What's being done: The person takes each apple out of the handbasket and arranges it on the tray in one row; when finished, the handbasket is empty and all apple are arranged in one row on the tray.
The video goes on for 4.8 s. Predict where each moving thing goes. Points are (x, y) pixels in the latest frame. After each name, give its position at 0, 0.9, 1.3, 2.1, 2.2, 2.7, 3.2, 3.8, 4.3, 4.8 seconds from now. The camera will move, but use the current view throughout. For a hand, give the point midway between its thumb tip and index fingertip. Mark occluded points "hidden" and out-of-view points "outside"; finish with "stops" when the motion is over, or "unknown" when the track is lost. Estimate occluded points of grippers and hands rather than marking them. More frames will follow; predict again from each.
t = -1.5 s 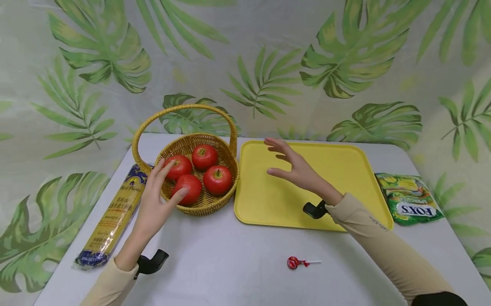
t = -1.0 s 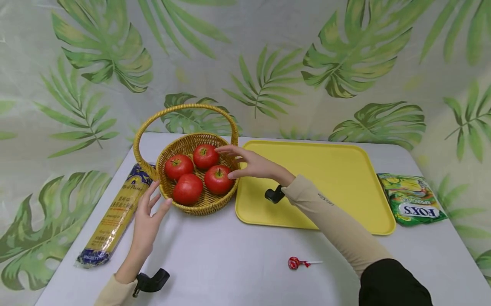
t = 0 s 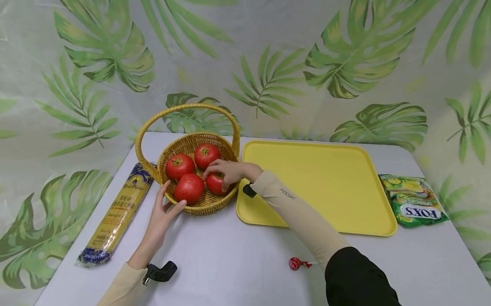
red apple: (218, 182) (222, 167) (246, 162) (264, 170) (263, 172) stops
right hand: (218, 185) (219, 164) (245, 158) (263, 167) (261, 169) (259, 170) (250, 154) (193, 176) (189, 185) (196, 187)

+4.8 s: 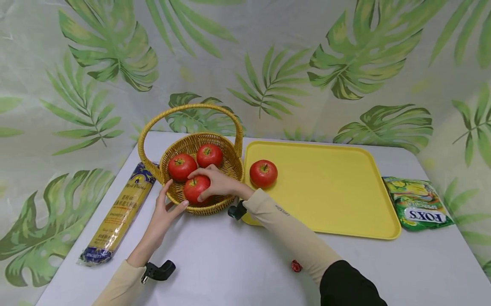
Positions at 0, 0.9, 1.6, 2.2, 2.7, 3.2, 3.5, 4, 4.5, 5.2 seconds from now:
red apple: (197, 189) (256, 159) (300, 169) (297, 175) stops
right hand: (198, 188) (257, 158) (300, 166) (298, 173) (300, 174) (286, 159) (254, 159) (215, 150) (209, 148) (208, 155)

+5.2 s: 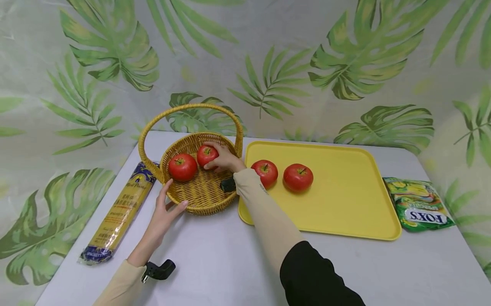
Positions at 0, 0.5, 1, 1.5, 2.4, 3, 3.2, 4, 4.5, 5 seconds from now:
red apple: (209, 156) (208, 158) (208, 159) (232, 165) (318, 162) (335, 180) stops
right hand: (208, 155) (208, 155) (208, 157) (233, 162) (320, 158) (338, 176) (337, 177) (334, 169) (280, 168) (223, 162)

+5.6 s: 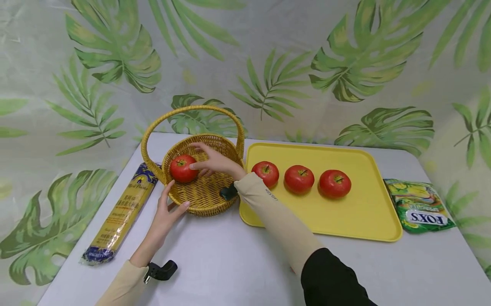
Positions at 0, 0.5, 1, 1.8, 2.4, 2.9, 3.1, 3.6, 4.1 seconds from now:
red apple: (184, 169) (184, 169) (185, 168) (202, 166) (253, 163) (300, 159) (318, 159) (366, 167) (373, 187)
right hand: (194, 156) (187, 162) (187, 163) (205, 161) (256, 157) (305, 153) (324, 153) (372, 161) (380, 180)

